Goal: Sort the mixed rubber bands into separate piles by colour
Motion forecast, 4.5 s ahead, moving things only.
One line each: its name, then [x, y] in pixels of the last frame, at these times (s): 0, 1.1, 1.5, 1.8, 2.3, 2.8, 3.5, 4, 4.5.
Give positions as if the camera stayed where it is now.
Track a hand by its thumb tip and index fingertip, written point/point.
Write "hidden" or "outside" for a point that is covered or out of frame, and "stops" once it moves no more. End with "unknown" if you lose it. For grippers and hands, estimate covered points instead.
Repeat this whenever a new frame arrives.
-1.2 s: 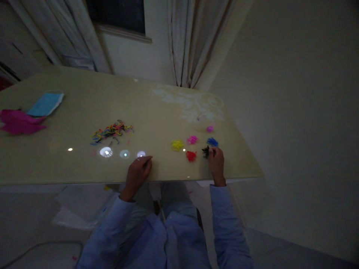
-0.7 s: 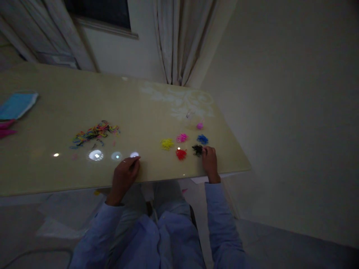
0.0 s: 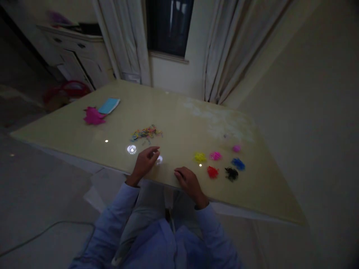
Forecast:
black rubber bands: hidden hidden hidden [141, 132] [149, 138] [184, 147] [220, 154] [234, 170] [232, 174]
left hand: [159, 152]/[159, 148] [142, 134]/[143, 136] [141, 132]/[142, 134] [139, 132]/[140, 134] [148, 138]/[148, 141] [184, 148]/[182, 152] [218, 153]/[217, 155] [233, 168]/[229, 170] [228, 174]/[228, 175]
right hand: [177, 173]/[174, 172] [179, 171]/[177, 170] [179, 171]/[177, 171] [179, 171]/[177, 171] [179, 171]/[177, 171] [179, 172]/[176, 172] [179, 178]/[177, 178] [185, 188]/[180, 179] [184, 188]/[180, 183]

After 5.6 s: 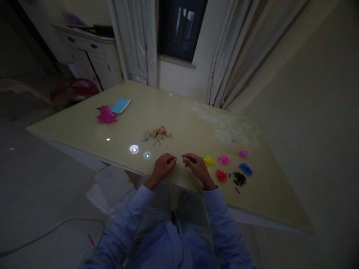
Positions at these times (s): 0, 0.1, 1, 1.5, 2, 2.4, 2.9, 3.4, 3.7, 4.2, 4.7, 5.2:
right hand: [184, 159]/[181, 157] [176, 150]/[174, 148] [160, 137]/[158, 138] [158, 134]/[157, 133] [164, 134]/[161, 133] [168, 133]/[166, 133] [162, 134]/[162, 133] [160, 135]/[161, 136] [165, 134]/[164, 134] [168, 135]/[168, 136] [165, 137]/[164, 137] [165, 136]/[165, 137]

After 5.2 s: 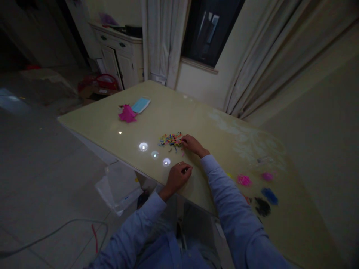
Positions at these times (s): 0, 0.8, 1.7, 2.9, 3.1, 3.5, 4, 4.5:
yellow rubber band: [181, 140] [233, 168] [229, 177] hidden hidden hidden hidden hidden
left hand: [190, 168]/[192, 170] [190, 167]/[190, 169] [189, 167]/[189, 168] [157, 143]/[161, 141] [158, 142]/[161, 143] stops
right hand: [181, 142]/[181, 144] [231, 169]/[228, 168] [231, 177]/[226, 176] [207, 187]/[204, 185] stops

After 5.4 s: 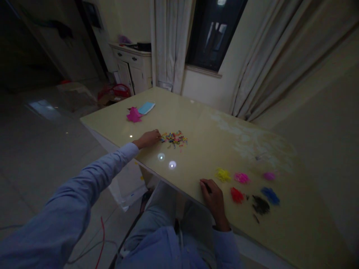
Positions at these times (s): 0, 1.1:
blue rubber band: [160, 137] [175, 146]
left hand: [160, 138]/[159, 139] [177, 146]/[175, 149]

